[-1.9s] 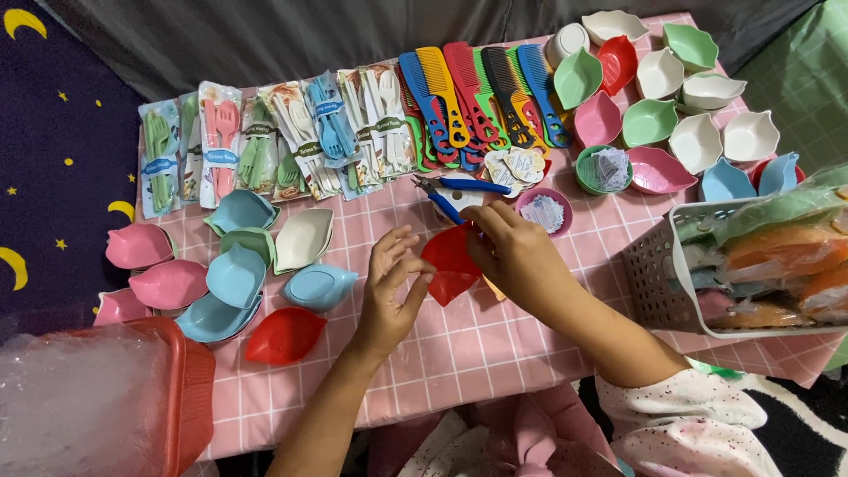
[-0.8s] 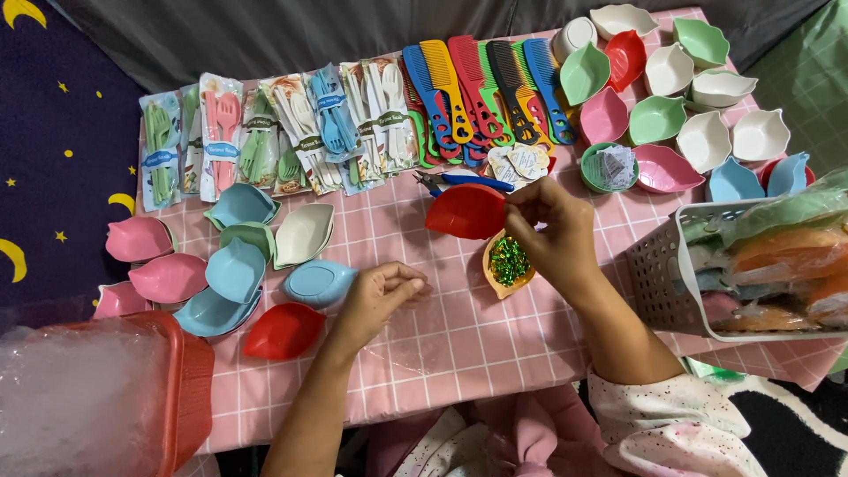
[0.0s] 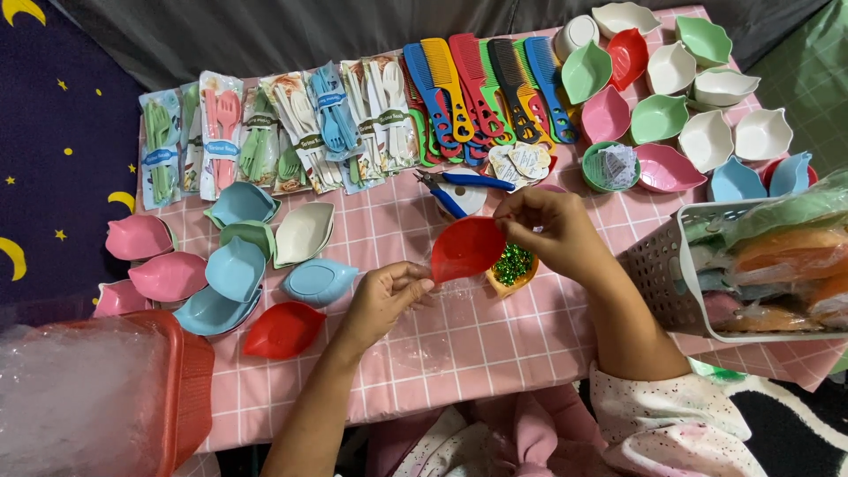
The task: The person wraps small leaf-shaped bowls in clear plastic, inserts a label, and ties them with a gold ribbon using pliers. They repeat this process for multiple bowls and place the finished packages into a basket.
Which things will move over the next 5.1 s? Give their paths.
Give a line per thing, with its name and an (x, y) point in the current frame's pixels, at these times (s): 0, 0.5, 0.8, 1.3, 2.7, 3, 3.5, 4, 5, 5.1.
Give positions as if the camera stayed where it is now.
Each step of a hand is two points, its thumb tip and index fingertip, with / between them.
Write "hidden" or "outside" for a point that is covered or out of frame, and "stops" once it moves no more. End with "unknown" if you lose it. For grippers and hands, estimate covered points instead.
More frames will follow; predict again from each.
red leaf-shaped bowl: (468, 249) (452, 287) (452, 299) (435, 283) (433, 277) (432, 278) (433, 280) (438, 284) (447, 295) (447, 296)
clear plastic bag: (435, 325) (440, 319) (441, 322) (432, 302) (429, 299) (428, 298) (429, 298) (433, 302) (444, 309) (443, 309)
small white paper label: hidden hidden hidden hidden hidden hidden (544, 200) (507, 195) (459, 258) (455, 265)
left hand: (431, 280)/(435, 276) (439, 289)/(450, 260) (436, 291)/(449, 266) (413, 261)/(426, 241) (406, 258)/(417, 239) (406, 258)/(417, 239) (408, 259)/(419, 241) (419, 260)/(434, 242) (430, 271)/(444, 254) (432, 270)/(445, 254)
right hand: (500, 226)/(496, 216) (472, 257)/(467, 257) (468, 261)/(464, 261) (524, 185)/(521, 182) (551, 191)/(554, 190) (558, 190)/(557, 186) (558, 200)/(550, 176) (517, 195)/(518, 182) (470, 250)/(463, 246) (465, 260)/(463, 255)

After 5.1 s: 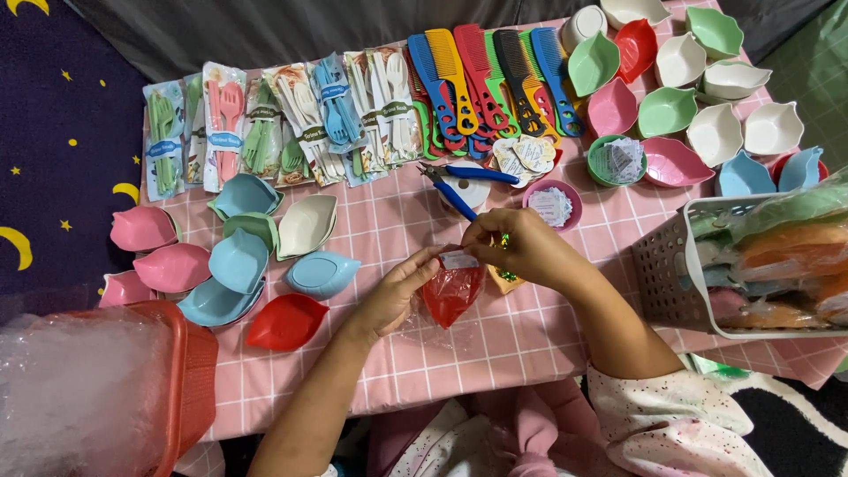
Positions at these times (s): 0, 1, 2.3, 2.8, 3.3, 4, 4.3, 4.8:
red leaf-shaped bowl: (450, 290) (446, 277) (443, 218) (433, 210) (434, 222) (444, 221) (446, 233) (455, 242)
clear plastic bag: (447, 303) (446, 281) (441, 206) (433, 199) (438, 209) (445, 215) (447, 222) (456, 231)
small white paper label: (458, 260) (443, 278) (438, 234) (427, 230) (413, 234) (423, 232) (430, 244) (441, 257)
left hand: (436, 265)/(449, 249) (424, 264)/(437, 234) (380, 131)/(390, 124) (373, 128)/(380, 110) (435, 176)/(453, 169) (448, 186)/(456, 162) (449, 180)/(455, 164) (461, 188)/(473, 190)
right hand: (468, 255)/(467, 250) (458, 255)/(463, 251) (468, 153)/(468, 140) (462, 148)/(460, 134) (475, 173)/(470, 109) (470, 172)/(454, 185) (469, 190)/(451, 133) (480, 196)/(470, 196)

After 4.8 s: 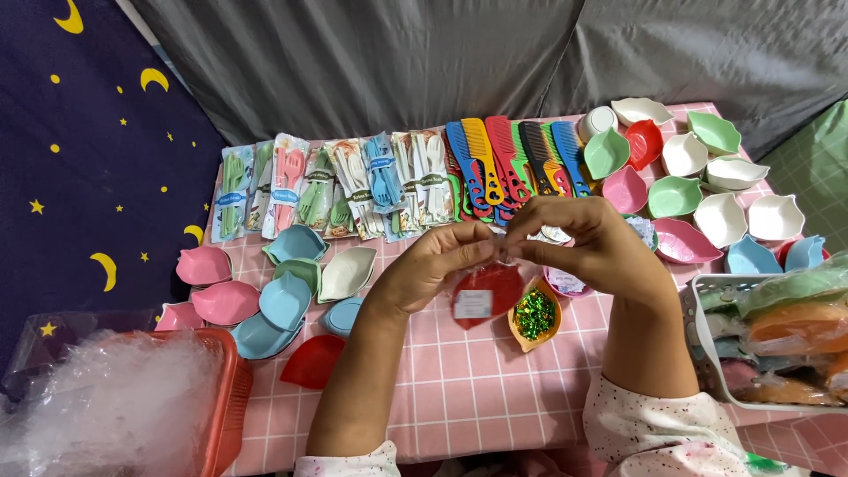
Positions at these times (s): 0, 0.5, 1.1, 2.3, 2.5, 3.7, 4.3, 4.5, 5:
red leaf-shaped bowl: (486, 291) (500, 274) (488, 263) (483, 274) (483, 275) (485, 276) (485, 275) (489, 270) (482, 267)
clear plastic bag: (488, 282) (496, 267) (487, 257) (483, 269) (482, 269) (484, 271) (485, 270) (488, 268) (482, 263)
small white paper label: (473, 303) (489, 280) (479, 274) (477, 282) (476, 284) (476, 284) (473, 286) (473, 284) (472, 277)
left hand: (493, 247)/(503, 249) (507, 258)/(511, 239) (469, 225)/(469, 224) (478, 231)/(474, 222) (476, 230)/(472, 223) (480, 244)/(476, 229) (477, 236)/(474, 232) (476, 232)/(474, 228) (469, 219)/(470, 228)
right hand: (509, 254)/(502, 253) (513, 242)/(504, 237) (490, 236)/(484, 223) (487, 226)/(475, 224) (483, 228)/(475, 212) (483, 229)/(474, 227) (491, 229)/(480, 219) (489, 229)/(487, 221) (488, 228)/(478, 228)

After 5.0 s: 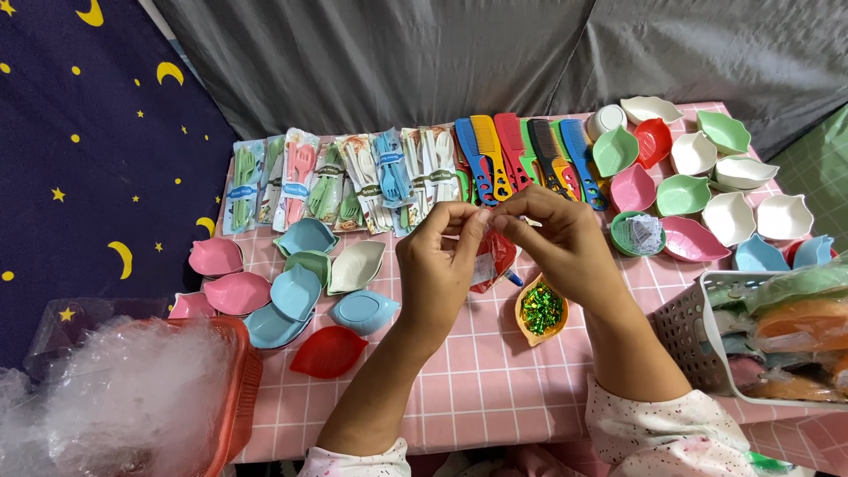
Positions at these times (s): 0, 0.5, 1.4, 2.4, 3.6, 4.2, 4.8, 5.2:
red leaf-shaped bowl: (492, 258) (491, 263) (502, 245) (493, 271) (442, 292) (448, 284) (431, 292) (404, 285)
clear plastic bag: (492, 254) (491, 259) (500, 245) (494, 268) (443, 294) (448, 285) (433, 292) (405, 285)
small white paper label: (482, 268) (480, 274) hidden (490, 282) (439, 304) (437, 302) (436, 301) (407, 291)
blue-handled pliers: hidden hidden hidden hidden (489, 239) (518, 228) (520, 244) (471, 285)
left hand: (480, 210)/(481, 219) (478, 214)/(482, 216) (476, 209)/(482, 217) (510, 235)/(521, 226) (433, 248)/(441, 249) (467, 239)/(469, 242) (457, 258)/(458, 254) (433, 250)/(433, 252)
right hand: (498, 220)/(488, 220) (493, 223)/(486, 216) (484, 220)/(489, 214) (512, 219)/(513, 227) (501, 272)/(513, 230) (512, 250)/(514, 230) (526, 261)/(511, 244) (478, 293)/(471, 305)

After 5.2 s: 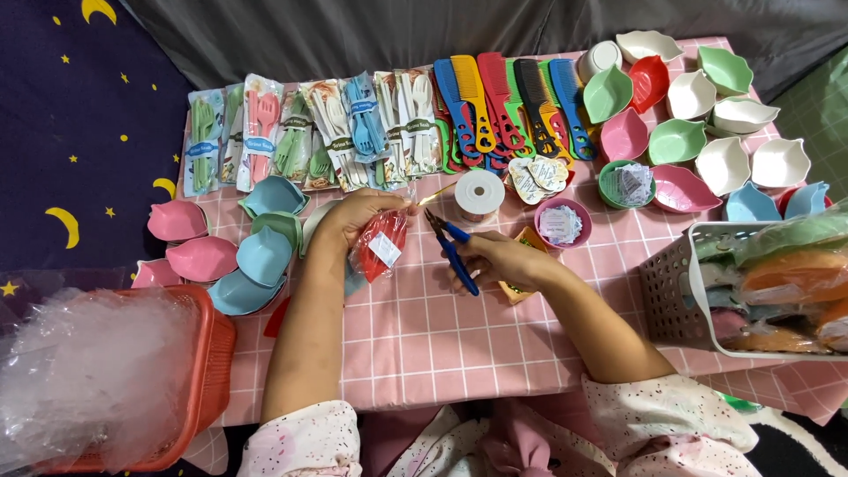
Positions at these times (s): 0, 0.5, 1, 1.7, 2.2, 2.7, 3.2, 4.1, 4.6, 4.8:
right hand: (456, 249)/(449, 262) (446, 241)/(446, 249) (449, 245)/(450, 250) (440, 240)/(457, 255) (439, 239)/(456, 256) (443, 240)/(457, 254) (440, 237)/(456, 250) (444, 240)/(461, 254) stops

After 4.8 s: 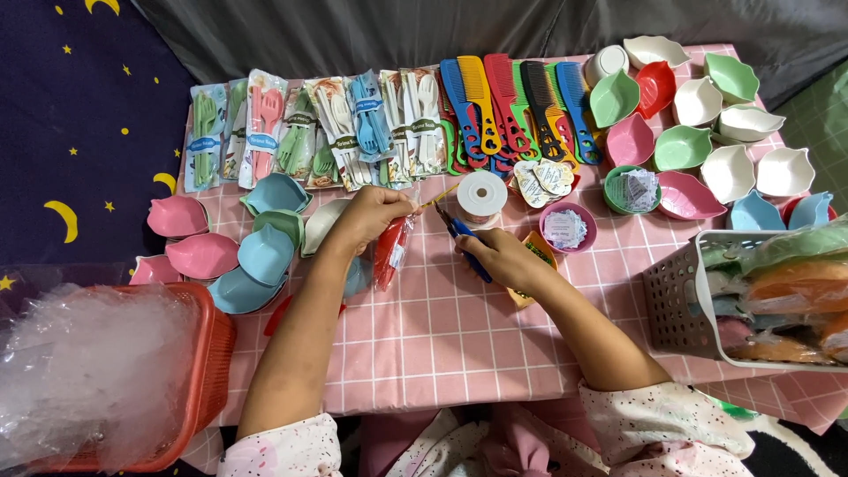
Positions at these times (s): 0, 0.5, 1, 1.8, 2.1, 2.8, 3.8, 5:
red leaf-shaped bowl: (388, 252) (388, 251) (386, 248) (432, 265) (434, 266) (455, 256) (447, 264) (456, 280)
clear plastic bag: (390, 252) (389, 251) (388, 248) (432, 262) (434, 261) (453, 252) (446, 259) (455, 275)
small white paper label: (396, 256) (394, 257) (409, 259) (436, 263) (438, 266) (457, 255) (450, 262) (460, 286)
blue-handled pliers: (458, 231) (458, 231) (471, 215) (477, 190) stops
gold ribbon piece: (424, 205) (423, 207) (419, 201) (445, 213) (444, 217) (433, 221) (432, 223) (442, 232)
left hand: (414, 210)/(416, 213) (418, 210)/(418, 215) (410, 209)/(414, 211) (440, 219)/(445, 219) (448, 220)/(453, 220) (429, 215)/(434, 221) (430, 227)/(426, 210) (442, 240)/(438, 219)
right hand: (454, 242)/(462, 269) (455, 241)/(463, 263) (464, 234)/(476, 219) (463, 202)/(488, 164) (448, 217)/(450, 213) (436, 222)/(437, 218) (439, 225)/(434, 221) (438, 239)/(446, 240)

